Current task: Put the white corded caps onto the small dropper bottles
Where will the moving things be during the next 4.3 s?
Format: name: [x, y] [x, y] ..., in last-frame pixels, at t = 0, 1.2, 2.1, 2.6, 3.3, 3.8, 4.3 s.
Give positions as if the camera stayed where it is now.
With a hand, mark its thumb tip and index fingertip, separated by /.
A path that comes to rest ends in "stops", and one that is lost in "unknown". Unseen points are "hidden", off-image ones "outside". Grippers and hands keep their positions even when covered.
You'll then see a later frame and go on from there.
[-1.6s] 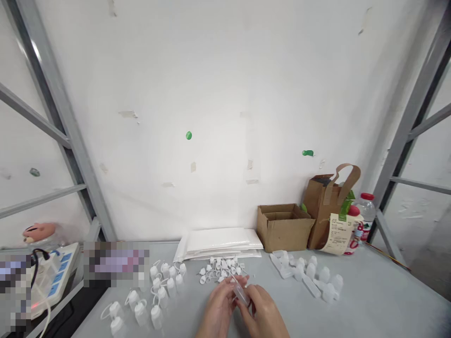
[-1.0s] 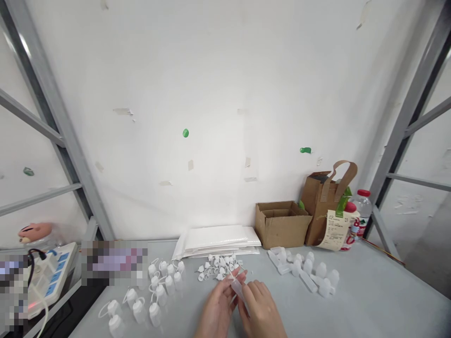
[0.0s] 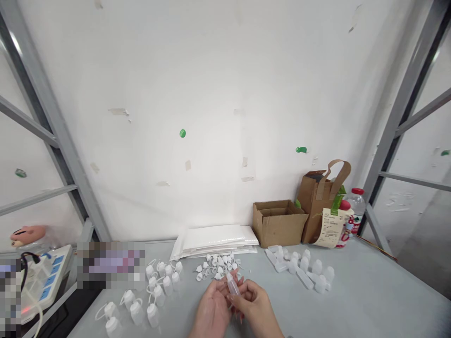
small translucent dropper bottle: [233, 286] [233, 290] [210, 268] [220, 272] [234, 289] [236, 287] [237, 286]
white dropper cap: hidden hidden hidden [238, 268] [240, 279] [241, 278] [243, 281]
left hand: [227, 280]/[238, 270] [232, 272]/[238, 272] [220, 263]/[207, 252] [227, 270]/[218, 262] [243, 291]/[242, 280] [237, 295]/[239, 280] [233, 293]/[239, 275]
right hand: [226, 292]/[238, 299] [238, 291]/[234, 305] [245, 273]/[230, 270] [241, 272]/[234, 272] [241, 273]/[239, 273] [239, 282]/[237, 273] [241, 280]/[241, 281]

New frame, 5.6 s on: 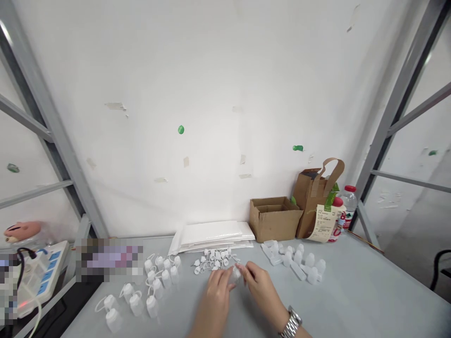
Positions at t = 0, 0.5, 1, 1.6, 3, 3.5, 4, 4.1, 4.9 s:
small translucent dropper bottle: [233, 278] [228, 275] [237, 281] [237, 280] [178, 286] [165, 295] stops
white dropper cap: [237, 272] [233, 265] [242, 273] [241, 273] [180, 277] [166, 286] stops
small translucent dropper bottle: [276, 258] [276, 258] [276, 258] [276, 258] [276, 258] [276, 258] [276, 258] [273, 258] [250, 256]
left hand: [229, 282]/[237, 269] [233, 275]/[231, 262] [240, 285]/[241, 270] [240, 284]/[241, 269] unknown
right hand: [238, 263]/[246, 281] [248, 255]/[244, 249] [249, 255]/[244, 263] [247, 257]/[243, 266] [178, 272]/[176, 278] [162, 285]/[161, 288] [227, 251]/[220, 247] [255, 251]/[248, 252] [251, 258]/[247, 250]

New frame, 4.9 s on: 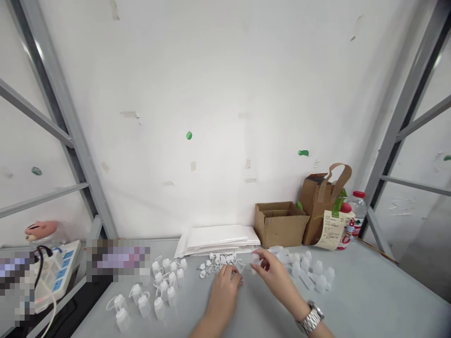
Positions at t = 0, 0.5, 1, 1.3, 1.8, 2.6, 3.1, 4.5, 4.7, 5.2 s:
small translucent dropper bottle: [256, 261] [243, 270] [242, 272] [241, 273] [240, 276] [242, 278] [243, 279] [239, 280] stops
left hand: [236, 282]/[244, 281] [233, 265]/[232, 269] [233, 264]/[235, 262] [234, 266]/[235, 261] [225, 263]/[222, 264] [233, 266]/[233, 265] [237, 270]/[237, 266] [231, 273]/[234, 269] [233, 274]/[236, 270] [235, 273]/[241, 269]
right hand: [257, 263]/[253, 256] [247, 269]/[250, 270] [244, 275]/[247, 274] [243, 277]/[246, 275] [244, 279]/[246, 276] [241, 283]/[245, 283] [240, 283]/[245, 285] [246, 285]/[241, 289] [242, 285]/[241, 291] [241, 287]/[242, 295]

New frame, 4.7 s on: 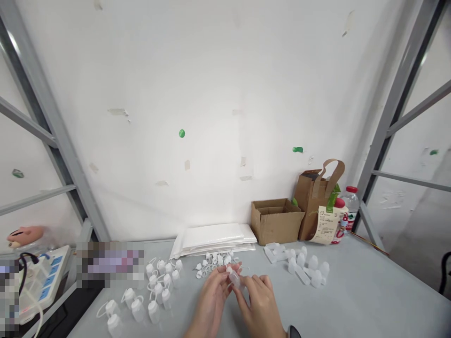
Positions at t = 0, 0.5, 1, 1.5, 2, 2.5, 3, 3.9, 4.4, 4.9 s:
thin white cord with ring: [227, 269] [228, 272] [229, 270] [230, 268] [230, 267] [231, 265] [231, 267] [227, 274] [232, 269] [234, 262]
left hand: [228, 273]/[232, 268] [231, 272]/[237, 268] [233, 271]/[238, 271] [229, 273]/[237, 268] [228, 273]/[235, 264] [228, 274]/[234, 263] [229, 273]/[235, 264] [235, 273]/[240, 268] [233, 277]/[239, 268] [233, 284]/[241, 269]
right hand: [239, 284]/[238, 290] [237, 286]/[238, 294] [239, 288]/[238, 296] [231, 284]/[236, 290] [230, 287]/[238, 291] [234, 286]/[239, 294] [232, 293]/[236, 299] [239, 284]/[242, 291] [236, 284]/[242, 294] [230, 286]/[242, 290]

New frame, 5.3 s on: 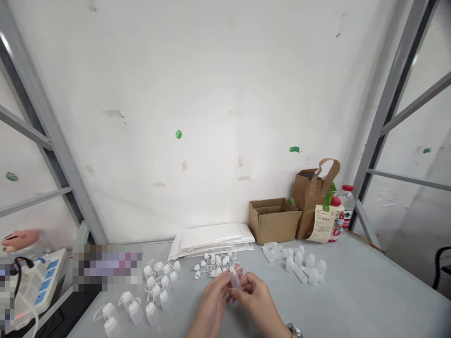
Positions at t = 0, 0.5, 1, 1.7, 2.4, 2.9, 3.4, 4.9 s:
small translucent dropper bottle: [235, 279] [210, 261] [217, 270] [227, 282] stops
thin white cord with ring: [233, 262] [211, 246] hidden hidden hidden hidden hidden hidden
white dropper cap: hidden hidden [226, 258] [231, 275] [231, 274] [232, 275] [235, 276] [236, 276]
left hand: [232, 274]/[238, 268] [214, 259]/[209, 255] unknown
right hand: [228, 287]/[236, 291] [241, 255]/[240, 259] [231, 245]/[229, 252] [232, 265]/[234, 271] [231, 269]/[235, 273] [232, 275]/[229, 276] [233, 275]/[235, 275] [237, 276]/[237, 281]

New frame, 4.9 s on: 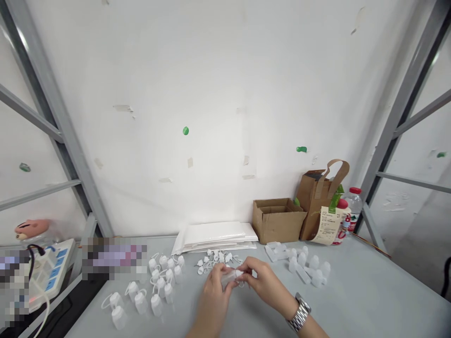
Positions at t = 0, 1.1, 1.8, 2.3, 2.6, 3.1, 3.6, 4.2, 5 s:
small translucent dropper bottle: [231, 277] [231, 278] [230, 277] [236, 280] [233, 278] [232, 277] [238, 284] stops
thin white cord with ring: hidden [234, 267] [244, 261] [245, 266] [243, 265] [243, 261] [244, 262] [243, 263] [240, 268]
white dropper cap: [239, 273] [237, 276] [237, 272] [238, 268] [236, 265] [235, 265] [242, 274] [242, 275] [243, 278]
left hand: [229, 281]/[227, 271] [227, 280]/[231, 263] [233, 277]/[221, 253] [238, 270]/[233, 260] [236, 267]/[236, 257] [236, 267]/[232, 255] [245, 279]/[238, 263] [245, 280]/[238, 266] [246, 279]/[238, 268]
right hand: [240, 273]/[240, 278] [236, 262]/[241, 286] [246, 252]/[244, 262] [245, 265]/[251, 273] [247, 263]/[250, 271] [252, 254]/[251, 258] [246, 254]/[250, 266] [244, 255]/[250, 268] [243, 261]/[251, 270]

